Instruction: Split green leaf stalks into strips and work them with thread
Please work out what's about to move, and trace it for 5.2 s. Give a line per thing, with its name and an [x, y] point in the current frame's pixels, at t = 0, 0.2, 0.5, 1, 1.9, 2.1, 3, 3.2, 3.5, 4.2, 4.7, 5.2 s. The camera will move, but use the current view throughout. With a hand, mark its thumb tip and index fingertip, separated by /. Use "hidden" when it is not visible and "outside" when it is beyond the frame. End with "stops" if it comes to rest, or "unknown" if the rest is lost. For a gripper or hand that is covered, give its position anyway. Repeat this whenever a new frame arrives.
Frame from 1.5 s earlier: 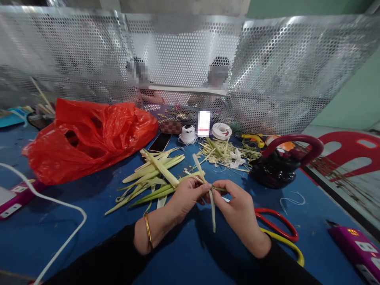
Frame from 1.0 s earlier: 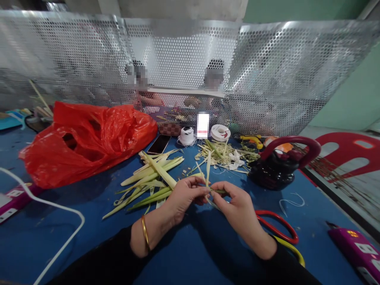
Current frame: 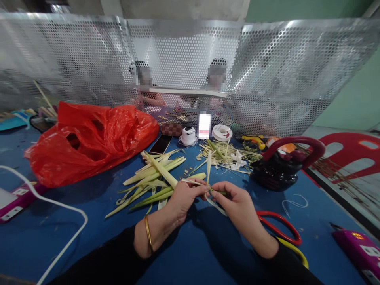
split pale green leaf stalk: [208, 188] [208, 189] [208, 189] [210, 190] [210, 184] [211, 185] [207, 183] [207, 184] [206, 185] [216, 205] [213, 192] [216, 198]
left hand: [214, 187]/[209, 189] [213, 190]/[209, 191] [212, 188]/[209, 188] [215, 189]/[211, 188] [209, 180]/[210, 179] [211, 182]/[212, 181] [207, 181]/[209, 179] [210, 184]/[208, 179] [211, 185]/[209, 183] [215, 212]/[219, 217] [213, 185]/[216, 189] [222, 198]/[218, 199]
right hand: [211, 190]/[210, 192] [214, 190]/[212, 197] [212, 190]/[211, 194] [211, 189]/[211, 194] [218, 188]/[214, 190] [217, 188]/[215, 190] [219, 184]/[214, 193] [212, 191]/[214, 199] [214, 194]/[213, 200] [210, 194]/[209, 202] [220, 180]/[220, 189] [217, 186]/[222, 196]

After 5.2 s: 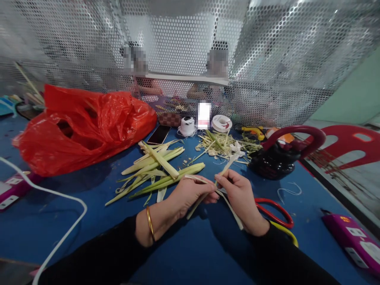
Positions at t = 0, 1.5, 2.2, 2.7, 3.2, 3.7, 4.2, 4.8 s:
split pale green leaf stalk: [215, 186] [223, 180] [212, 184] [214, 191] [197, 171] [206, 179] [207, 180] [203, 180]
left hand: [220, 186]/[216, 187] [206, 164]/[214, 170] [216, 179]/[215, 183] [220, 195]/[216, 200] [200, 168]/[200, 172] [212, 177]/[209, 180] [212, 181]/[210, 182] [206, 180]/[205, 180]
right hand: [216, 174]/[220, 185] [225, 170]/[223, 178] [217, 176]/[215, 181] [211, 185]/[213, 194] [204, 198]/[199, 198] [200, 198]/[193, 197] [197, 197]/[195, 200] [207, 189]/[204, 183]

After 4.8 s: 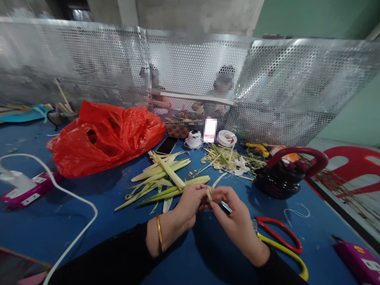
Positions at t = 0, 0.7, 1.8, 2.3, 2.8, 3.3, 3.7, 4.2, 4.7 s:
split pale green leaf stalk: [210, 192] [215, 192] [219, 193] [220, 194] [216, 190] [219, 194] stops
left hand: [213, 193]/[211, 193] [216, 189]/[216, 191] [222, 195]/[220, 197] [225, 200]/[224, 199] [219, 193]/[216, 192] [223, 198]/[220, 196] [221, 196]/[212, 190] [217, 196]/[212, 190] [219, 197]/[214, 193]
right hand: [213, 201]/[210, 195] [220, 189]/[221, 188] [224, 190]/[219, 195] [222, 190]/[226, 201] [226, 189]/[224, 191] [227, 188]/[226, 191] [225, 191]/[224, 197] [223, 194]/[221, 200] [224, 194]/[222, 201]

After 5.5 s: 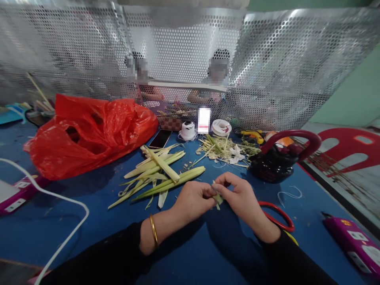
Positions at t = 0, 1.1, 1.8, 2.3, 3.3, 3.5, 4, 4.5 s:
split pale green leaf stalk: [216, 196] [216, 191] [207, 179] [212, 185] [206, 179] [206, 178] [205, 179] [215, 190]
left hand: [214, 203]/[215, 206] [222, 200]/[219, 197] [209, 178]/[206, 179] [212, 192]/[211, 191] [211, 179]/[205, 177] [213, 181]/[208, 179] [208, 177]/[204, 172] [217, 184]/[219, 193]
right hand: [215, 184]/[217, 189] [215, 177]/[218, 185] [215, 181]/[218, 192] [219, 178]/[215, 175] [205, 189]/[205, 195] [205, 188]/[205, 198] [204, 195]/[212, 208] [216, 174]/[217, 182]

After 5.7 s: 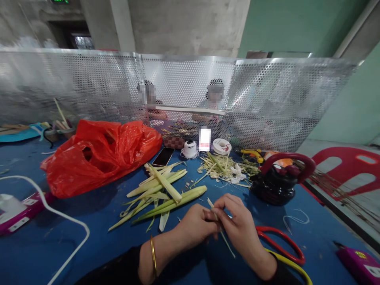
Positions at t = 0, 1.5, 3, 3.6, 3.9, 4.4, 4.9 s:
split pale green leaf stalk: [217, 219] [219, 221] [211, 200] stops
left hand: [220, 228]/[220, 237] [227, 225]/[220, 234] [216, 202]/[214, 195] [220, 203]/[216, 202] [218, 200]/[215, 205] [214, 194]/[213, 199] [211, 197]/[212, 196]
right hand: [216, 207]/[216, 216] [213, 208]/[216, 216] [212, 211]/[213, 222] [214, 203]/[216, 205] [217, 204]/[218, 201] stops

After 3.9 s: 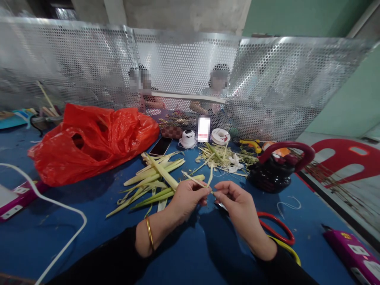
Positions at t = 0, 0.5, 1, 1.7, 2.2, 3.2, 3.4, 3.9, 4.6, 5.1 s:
split pale green leaf stalk: [208, 188] [208, 187] [207, 188] [208, 188] [210, 188] [205, 185] [206, 186] [205, 186] [209, 191] [212, 200]
left hand: [215, 188]/[212, 193] [211, 183]/[210, 187] [209, 186]/[209, 184] [210, 189]/[211, 189] [209, 188]/[211, 185] [210, 187]/[209, 181] [211, 189]/[209, 184] [206, 185]/[207, 183] [212, 190]/[209, 190] [219, 200]/[216, 203]
right hand: [214, 192]/[215, 189] [216, 190]/[217, 188] [214, 191]/[215, 189] [215, 193]/[214, 189] [219, 182]/[217, 189] [205, 196]/[208, 207] [204, 197]/[209, 210] [218, 186]/[217, 188] [213, 186]/[212, 190] [213, 187]/[216, 197]

